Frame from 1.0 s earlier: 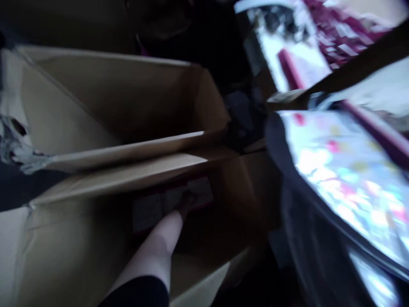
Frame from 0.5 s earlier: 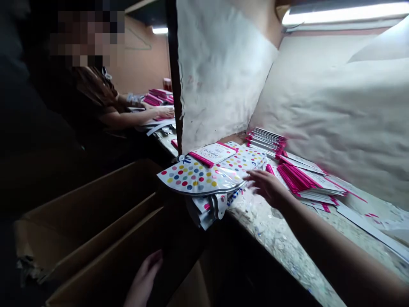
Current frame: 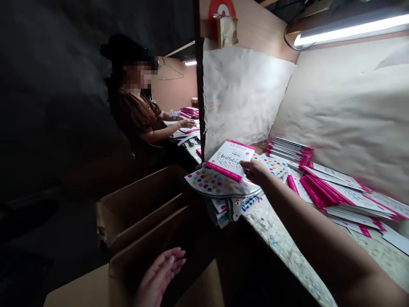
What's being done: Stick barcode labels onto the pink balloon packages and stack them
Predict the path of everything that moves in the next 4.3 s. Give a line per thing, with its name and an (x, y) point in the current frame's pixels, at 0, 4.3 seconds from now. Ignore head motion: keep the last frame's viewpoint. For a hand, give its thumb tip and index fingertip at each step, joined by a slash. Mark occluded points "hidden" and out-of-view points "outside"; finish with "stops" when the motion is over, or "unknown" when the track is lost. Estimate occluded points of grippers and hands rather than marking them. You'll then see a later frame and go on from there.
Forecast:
left hand: (173, 254)/(181, 248) (270, 284)/(274, 275)

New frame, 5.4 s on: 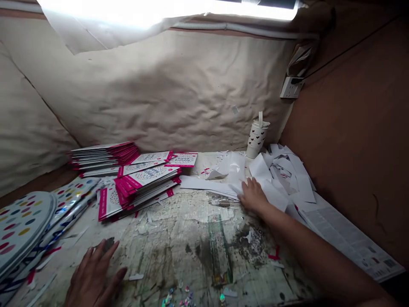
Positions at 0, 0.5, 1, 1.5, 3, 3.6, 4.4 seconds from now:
white paper band: (208, 185) (200, 185) (202, 189) (184, 249) (171, 248) stops
small bundle of pink balloon packages: hidden hidden hidden (147, 178) (145, 191) (189, 205) (202, 200)
white barcode label backing strip: (265, 188) (241, 186) stops
right hand: (236, 198)/(235, 186) (209, 193)/(206, 189) (206, 198)/(202, 199) (176, 191)/(170, 178) (175, 179)/(176, 165) (195, 214)/(196, 201) (210, 193)/(206, 191)

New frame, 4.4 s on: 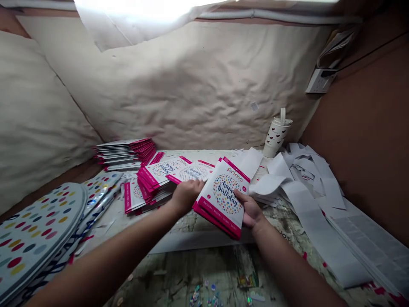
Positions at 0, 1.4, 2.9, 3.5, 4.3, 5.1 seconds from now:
small bundle of pink balloon packages: (224, 197) (230, 206) outside (221, 270) (248, 251) (200, 245)
left hand: (200, 188)/(202, 188) (184, 183)/(187, 176) unknown
right hand: (232, 191)/(227, 189) (244, 203)/(238, 196) outside outside/(246, 253) (269, 260)/(265, 242) (258, 231)/(262, 212)

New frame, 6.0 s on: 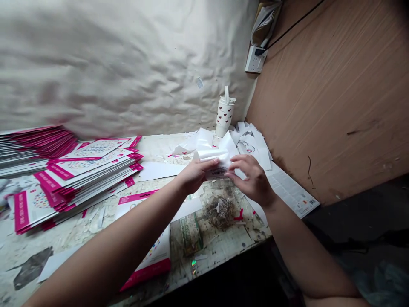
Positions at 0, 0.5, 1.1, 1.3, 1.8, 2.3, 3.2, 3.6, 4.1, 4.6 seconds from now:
white paper band: (182, 209) (182, 209) (182, 209) (182, 209) (132, 235) (116, 244) (122, 239) (122, 235) (129, 238) (124, 243)
white barcode label backing strip: (215, 164) (212, 161) (214, 160) (213, 157) (159, 205) stops
barcode sticker: (219, 171) (215, 172) (218, 171) (210, 191) (173, 196) (165, 193) hidden hidden (137, 230) (134, 233)
left hand: (222, 161)/(224, 159) (220, 162)/(222, 161) (221, 161)/(224, 158) (214, 143)/(214, 146) (78, 267)/(89, 245) (74, 248)/(66, 254) (138, 228)/(133, 229) (138, 224)/(143, 230) (141, 257)/(141, 236) (147, 258)/(148, 233)
right hand: (231, 172)/(230, 168) (230, 175)/(228, 172) (235, 178)/(226, 175) (228, 191)/(223, 186) (192, 214)/(180, 187) (191, 210)/(191, 183) (156, 254)/(143, 218) (156, 254)/(144, 218) (155, 254)/(144, 222) (156, 249)/(147, 213)

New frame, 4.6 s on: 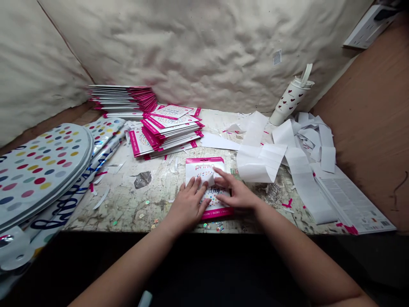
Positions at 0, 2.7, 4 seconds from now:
white paper band: (204, 181) outside outside
small bundle of pink balloon packages: (206, 188) outside outside
barcode sticker: (206, 178) outside outside
white paper band: (220, 142) (217, 140) (195, 182)
left hand: (209, 200)/(207, 184) (131, 179)/(137, 166) (164, 177)/(168, 168)
right hand: (220, 196)/(216, 167) (224, 148)/(221, 149) unknown

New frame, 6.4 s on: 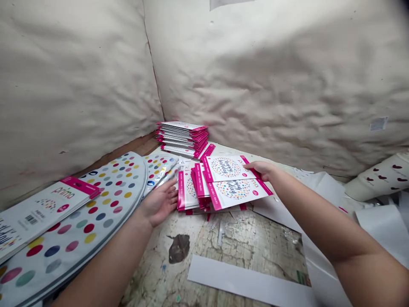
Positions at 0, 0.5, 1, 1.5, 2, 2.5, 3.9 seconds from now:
thick stack of pink balloon packages: hidden (213, 191) (204, 189) (207, 203) (209, 196) (210, 195) (207, 199)
left hand: (179, 180)/(184, 182) (199, 190)/(196, 186) (180, 210)/(165, 180) (175, 223)/(157, 172) (188, 214)/(172, 177) (190, 213)/(178, 181) (190, 228)/(186, 193)

